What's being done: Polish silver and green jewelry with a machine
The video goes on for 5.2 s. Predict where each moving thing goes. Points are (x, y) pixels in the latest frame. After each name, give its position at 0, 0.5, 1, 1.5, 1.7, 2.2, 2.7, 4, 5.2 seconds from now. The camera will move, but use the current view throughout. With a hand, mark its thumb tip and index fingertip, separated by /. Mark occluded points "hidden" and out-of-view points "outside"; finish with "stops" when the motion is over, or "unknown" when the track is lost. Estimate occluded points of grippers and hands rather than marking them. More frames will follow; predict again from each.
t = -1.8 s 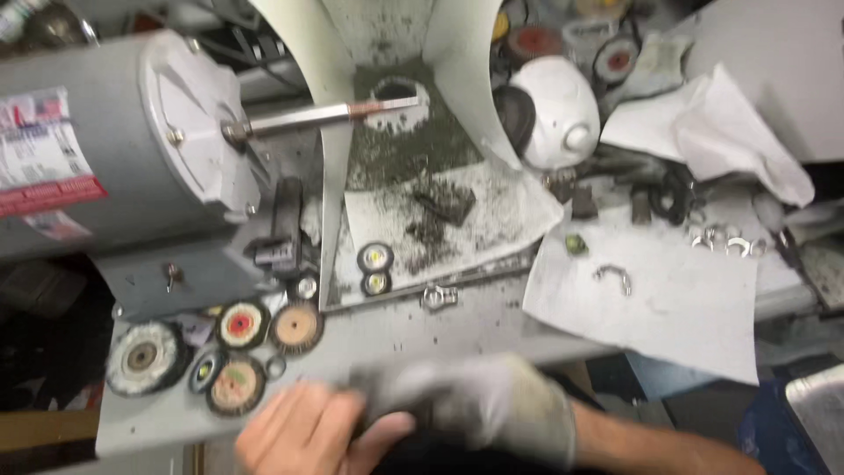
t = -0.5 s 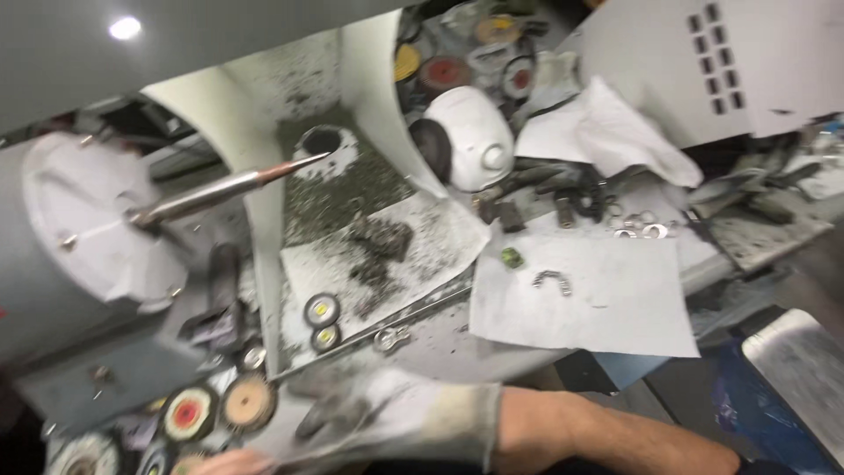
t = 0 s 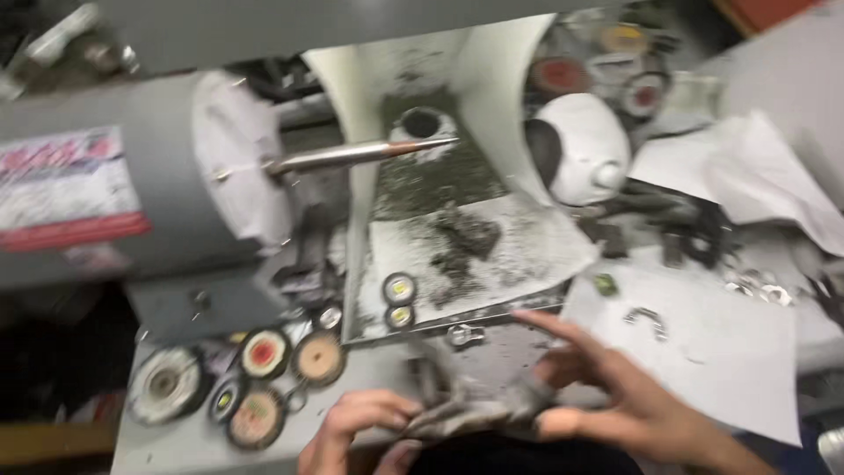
white cloth buffing wheel: (166, 384) (166, 384) (115, 407) (400, 277) (425, 236) (474, 126) (453, 133) stops
green polishing compound lump: (604, 284) (604, 284) (604, 284) (604, 284) (604, 284) (604, 284) (604, 284) (606, 287) (446, 184)
left hand: (397, 441)/(387, 417) (134, 445)/(89, 443) (68, 427)/(84, 402) (371, 259)/(394, 253) (372, 215)/(407, 216) (272, 342)/(296, 312) (197, 317)/(222, 315) (418, 304)/(422, 293) (442, 190)/(432, 193)

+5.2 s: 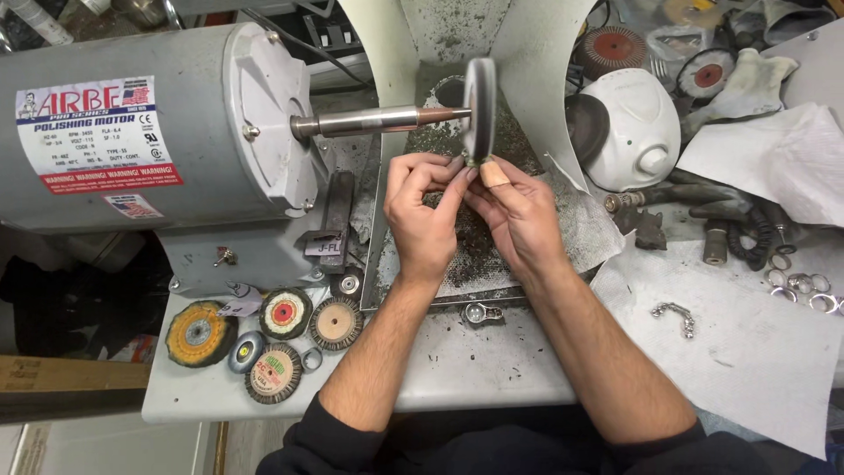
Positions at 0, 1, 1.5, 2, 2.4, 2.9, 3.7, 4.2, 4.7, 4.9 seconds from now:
green polishing compound lump: (473, 164) (469, 160) (509, 179) (653, 276) stops
silver link bracelet piece: (677, 313) (677, 313) (677, 313) (677, 313) (635, 288) (573, 251) (462, 166) (470, 153) stops
left hand: (469, 169)/(458, 172) (467, 167)/(458, 174) (512, 203)/(487, 198) (600, 331)/(601, 316) (662, 328)/(674, 316) (573, 253)/(578, 241) (447, 162)/(445, 152) (453, 148)/(452, 135) stops
right hand: (483, 168)/(471, 151) (484, 169)/(470, 153) (523, 198)/(523, 175) (686, 295)/(714, 260) (710, 356)/(720, 336) (595, 261)/(600, 245) (468, 174)/(472, 165) (478, 168)/(479, 160) stops

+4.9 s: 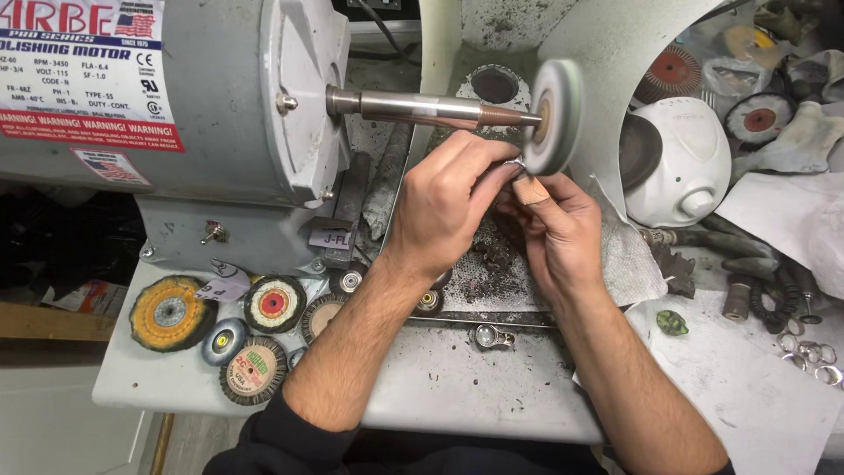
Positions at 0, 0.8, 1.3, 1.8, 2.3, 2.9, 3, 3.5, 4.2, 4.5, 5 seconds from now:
silver link bracelet piece: (516, 162) (517, 193) (523, 185) (509, 165) (510, 165) (510, 166) (510, 164) (514, 168) (520, 180) (523, 177) (528, 184)
left hand: (513, 165)/(517, 152) (505, 197)/(507, 191) (509, 190)/(515, 166) (508, 166)/(510, 153) (505, 167)/(505, 155) (503, 169)/(504, 159) (502, 169)/(503, 158) (504, 172)/(505, 160) (506, 192)/(508, 176) (520, 184)/(518, 169) (521, 181)/(517, 169)
right hand: (523, 183)/(522, 177) (522, 205)/(525, 192) (522, 201)/(531, 184) (520, 185)/(524, 176) (523, 182)/(529, 172) (527, 184)/(532, 176) (525, 182)/(530, 175) (524, 181)/(531, 175) (527, 192)/(539, 177) (536, 175)/(544, 161) (551, 170)/(556, 161)

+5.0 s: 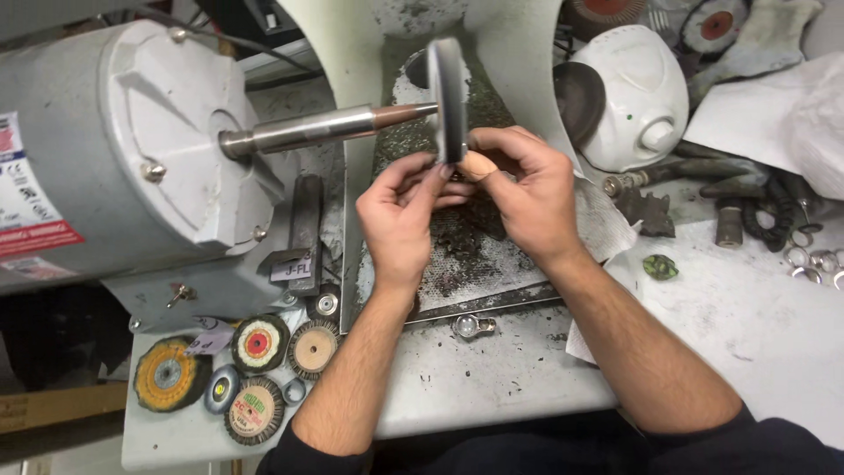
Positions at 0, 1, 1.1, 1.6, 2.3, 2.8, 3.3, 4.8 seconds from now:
silver link bracelet piece: (451, 169) (458, 156) (458, 155) (462, 151) (462, 166) (466, 143) stops
left hand: (445, 168)/(441, 156) (449, 166)/(445, 153) (449, 166)/(445, 153) (454, 165)/(450, 151) (452, 184)/(445, 161) (459, 163)/(455, 148) stops
right hand: (464, 151)/(467, 140) (468, 149)/(468, 139) (470, 149)/(469, 140) (475, 150)/(473, 139) (476, 170)/(475, 158) (478, 140)/(473, 131) (480, 144)/(475, 131) (473, 147)/(469, 140)

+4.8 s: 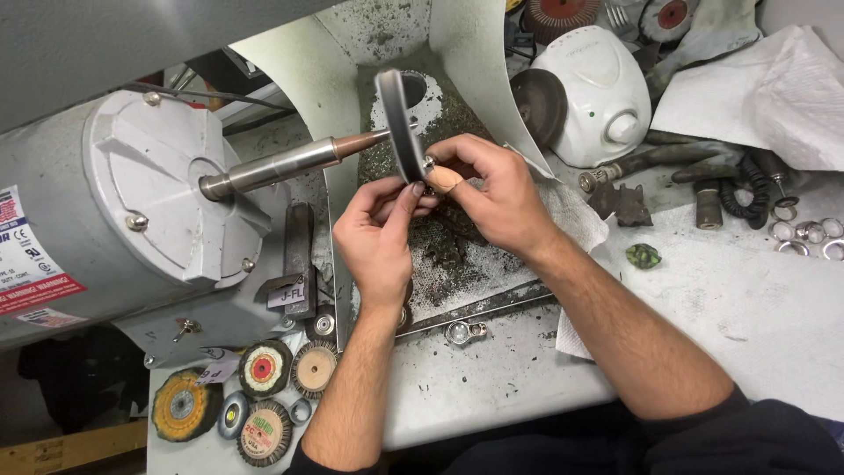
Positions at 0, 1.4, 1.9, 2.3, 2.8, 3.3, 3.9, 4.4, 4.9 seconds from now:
silver link bracelet piece: (426, 166) (422, 183) (424, 154) (422, 155) (425, 157) (408, 188) (396, 177) (399, 172) (395, 179)
left hand: (420, 184)/(412, 175) (409, 199)/(403, 182) (414, 180)/(407, 165) (415, 179)/(406, 166) (417, 180)/(408, 166) (395, 197)/(386, 182) (389, 190)/(386, 175) (394, 184)/(387, 170) (384, 193)/(378, 179)
right hand: (429, 165)/(426, 158) (430, 187)/(428, 172) (413, 159)/(414, 145) (417, 156)/(420, 149) (420, 160)/(421, 146) (421, 196)/(421, 175) (412, 188)/(417, 179) stops

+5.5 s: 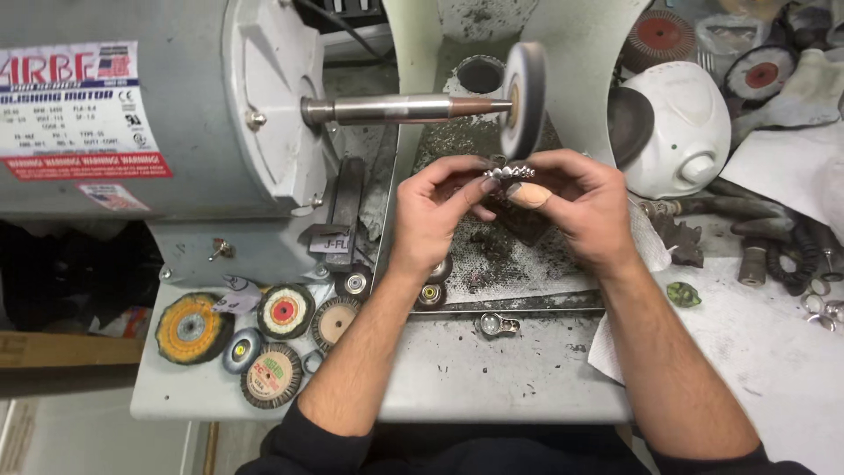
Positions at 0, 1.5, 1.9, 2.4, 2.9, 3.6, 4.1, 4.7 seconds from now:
silver link bracelet piece: (509, 173) (526, 148) (528, 146) (524, 146) (507, 157) (526, 150) stops
left hand: (492, 184)/(488, 165) (498, 167)/(496, 150) (499, 163)/(497, 146) (499, 162)/(497, 149) (495, 166)/(492, 150) (503, 169)/(501, 148) (511, 168)/(511, 148) (509, 173)/(508, 154)
right hand: (516, 188)/(524, 161) (535, 152)/(530, 133) (537, 149)/(529, 133) (532, 154)/(527, 134) (526, 156)/(520, 134) (544, 149)/(536, 131) (553, 143)/(540, 129) (552, 147)/(539, 134)

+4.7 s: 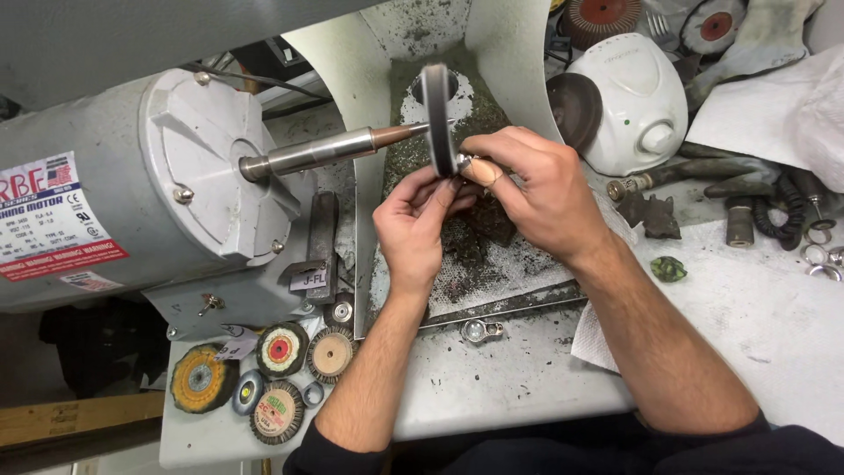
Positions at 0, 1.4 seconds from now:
silver link bracelet piece: (460, 162) (430, 175)
left hand: (453, 183)/(447, 166) (421, 179)/(415, 168)
right hand: (469, 157)/(457, 147) (454, 188)/(438, 175)

